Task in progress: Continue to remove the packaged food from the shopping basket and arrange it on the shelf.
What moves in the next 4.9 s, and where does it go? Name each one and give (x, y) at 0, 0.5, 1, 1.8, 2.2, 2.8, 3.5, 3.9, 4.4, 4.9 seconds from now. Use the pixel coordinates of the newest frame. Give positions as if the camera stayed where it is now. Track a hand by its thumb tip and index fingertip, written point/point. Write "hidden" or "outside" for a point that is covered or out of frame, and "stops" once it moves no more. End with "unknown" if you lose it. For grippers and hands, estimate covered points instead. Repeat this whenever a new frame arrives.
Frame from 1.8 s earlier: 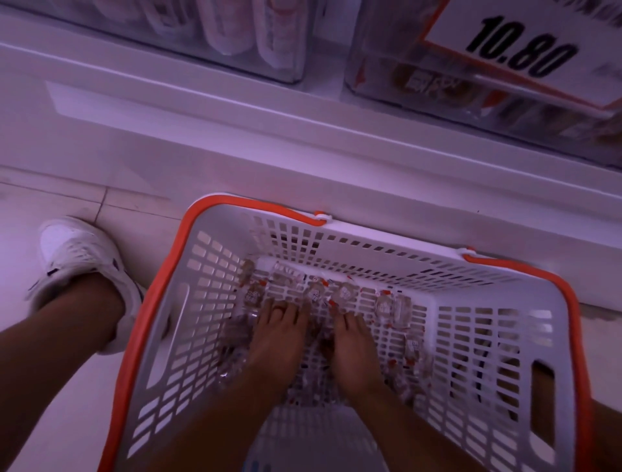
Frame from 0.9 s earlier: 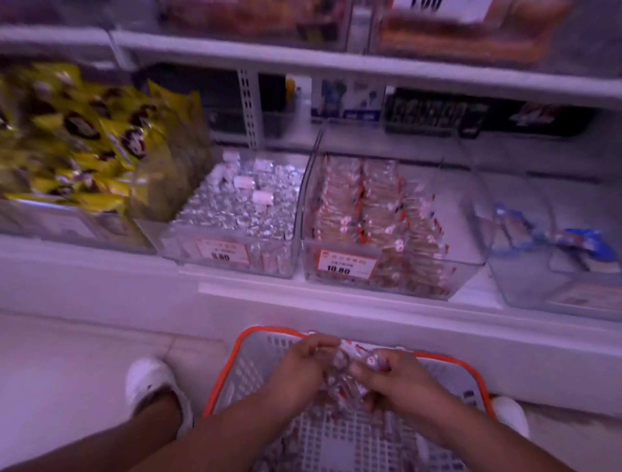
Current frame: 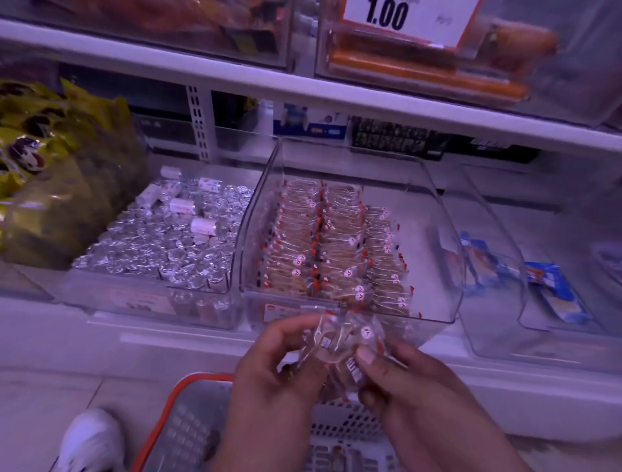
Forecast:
first bunch of clear-wrapped brown snacks: (332, 350) (294, 279) (256, 251) (245, 251) (268, 264) (367, 224) (381, 204) stops
clear-wrapped brown snack packet: (362, 346) (391, 283) (363, 269) (356, 307) (358, 319) hidden hidden hidden hidden hidden
left hand: (359, 356)/(337, 324) (268, 275)/(277, 261) (229, 242)/(239, 231) (216, 239)/(221, 229) (240, 254)/(227, 209) (350, 236)/(381, 199) (386, 201)/(379, 198) (377, 209)/(376, 199) (381, 207)/(382, 190) (352, 336)/(354, 334)
right hand: (357, 363)/(342, 332) (380, 294)/(399, 246) (370, 274)/(361, 247) (366, 302)/(355, 299) (357, 273)/(354, 271) (436, 247)/(444, 218) (441, 272)/(439, 241) (442, 273)/(439, 240) (438, 275)/(435, 241) (419, 355)/(403, 349)

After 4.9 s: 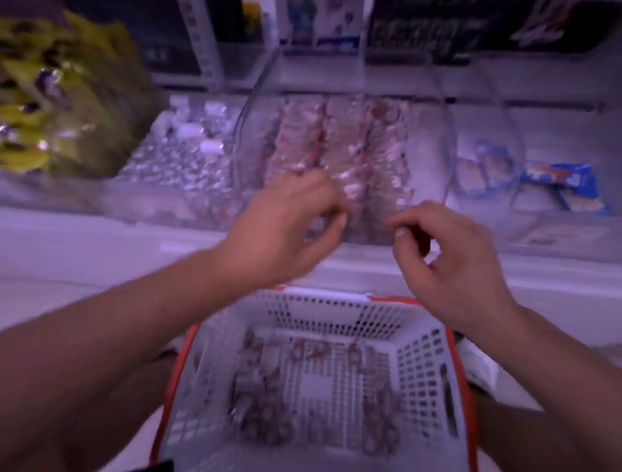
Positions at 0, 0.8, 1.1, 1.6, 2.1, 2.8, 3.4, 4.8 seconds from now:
white shopping basket with orange handles: (316, 384) (291, 373) (290, 371) (298, 375) (300, 379) (305, 313) stops
second bunch of clear-wrapped brown snacks: (262, 414) (238, 408) (238, 413) (235, 424) (251, 376) (310, 220) (308, 213) (311, 233)
left hand: (340, 213)/(344, 214) (204, 362)/(221, 333) (203, 366)/(224, 335) (200, 364)/(222, 334) (216, 346)/(217, 319) (303, 203)/(341, 192) (323, 222)/(327, 200) (328, 211)/(334, 207)
right hand: (401, 228)/(387, 223) (234, 414)/(242, 368) (233, 431)/(240, 388) (245, 435)/(240, 403) (254, 384)/(251, 383) (319, 256)/(333, 162) (347, 235)/(353, 180) (324, 223)/(293, 220)

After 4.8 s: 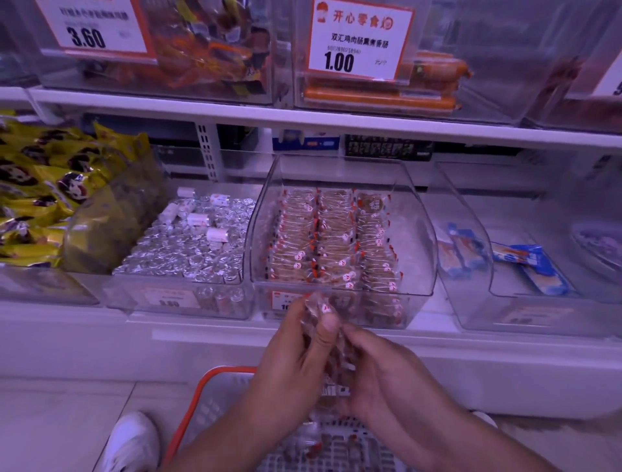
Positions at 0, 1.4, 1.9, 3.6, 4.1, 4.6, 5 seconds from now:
second bunch of clear-wrapped brown snacks: (328, 341) (342, 355) (336, 350) hidden hidden (381, 189) (385, 207)
left hand: (337, 312)/(337, 302) (330, 316)/(324, 306) (327, 347)/(322, 296) unknown
right hand: (332, 322)/(301, 317) (349, 329)/(336, 322) (349, 340)/(328, 332) unknown

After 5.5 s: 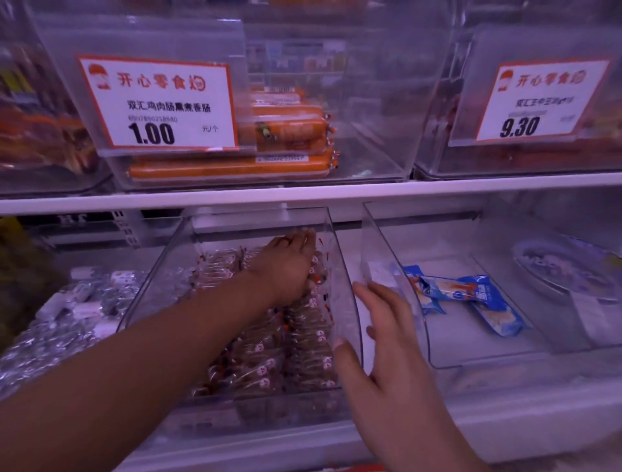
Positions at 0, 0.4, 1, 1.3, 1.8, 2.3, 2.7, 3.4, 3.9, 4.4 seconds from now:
second bunch of clear-wrapped brown snacks: (313, 263) (313, 264) (306, 267) (301, 267) stops
left hand: (311, 278)/(311, 230) (312, 274)/(313, 253) (314, 278)/(308, 260) outside outside outside outside outside outside outside
right hand: (333, 339)/(339, 283) (328, 345)/(335, 285) (338, 366)/(338, 303) outside/(336, 458) outside outside outside outside outside outside

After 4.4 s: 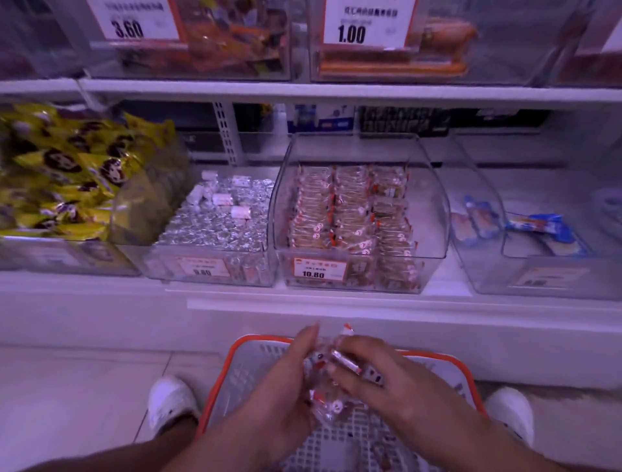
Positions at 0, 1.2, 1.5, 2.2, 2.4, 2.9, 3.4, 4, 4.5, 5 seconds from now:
third bunch of clear-wrapped brown snacks: (332, 380) (335, 322) (343, 323) (332, 340) (329, 339) (345, 330) (338, 309) (338, 303) (349, 304) (343, 299)
left hand: (336, 333)/(357, 348) (333, 309)/(321, 299) (331, 313)/(327, 312) (333, 303)/(324, 310) (311, 287)/(317, 301) (341, 326)/(337, 301) (355, 323)/(330, 290) (331, 305)/(321, 290) (320, 289)/(331, 296) (360, 279)/(335, 275)
right hand: (341, 404)/(318, 362) (333, 354)/(319, 328) (346, 343)/(336, 325) (338, 349)/(329, 339) (336, 357)/(317, 345) (348, 326)/(339, 328) (352, 319)/(343, 312) (355, 306)/(345, 297) (362, 305)/(340, 299) (342, 308)/(311, 308)

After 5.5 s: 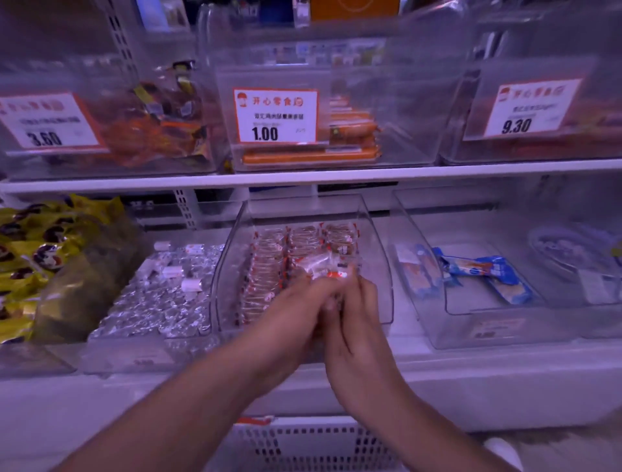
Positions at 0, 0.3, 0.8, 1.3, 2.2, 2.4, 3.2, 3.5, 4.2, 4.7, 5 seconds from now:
third bunch of clear-wrapped brown snacks: (323, 270) (332, 235) (351, 270) (352, 267) (350, 272) (349, 267) (348, 264) (352, 268) (348, 263) stops
left hand: (351, 288)/(353, 294) (344, 248)/(348, 253) (357, 291)/(354, 272) (353, 279)/(355, 254) (352, 295)/(348, 267) (349, 291)/(347, 248) (355, 282)/(344, 250) (358, 283)/(350, 243) (355, 282)/(346, 241) (354, 287)/(347, 257) (354, 285)/(340, 235)
right hand: (324, 293)/(333, 267) (379, 258)/(381, 229) (389, 273)/(374, 259) (388, 279)/(373, 266) (381, 285)/(368, 271) (380, 286)/(367, 273) (377, 287)/(364, 274) (375, 289)/(363, 276) (374, 291)/(363, 277) (374, 293)/(363, 280) (374, 294)/(362, 281)

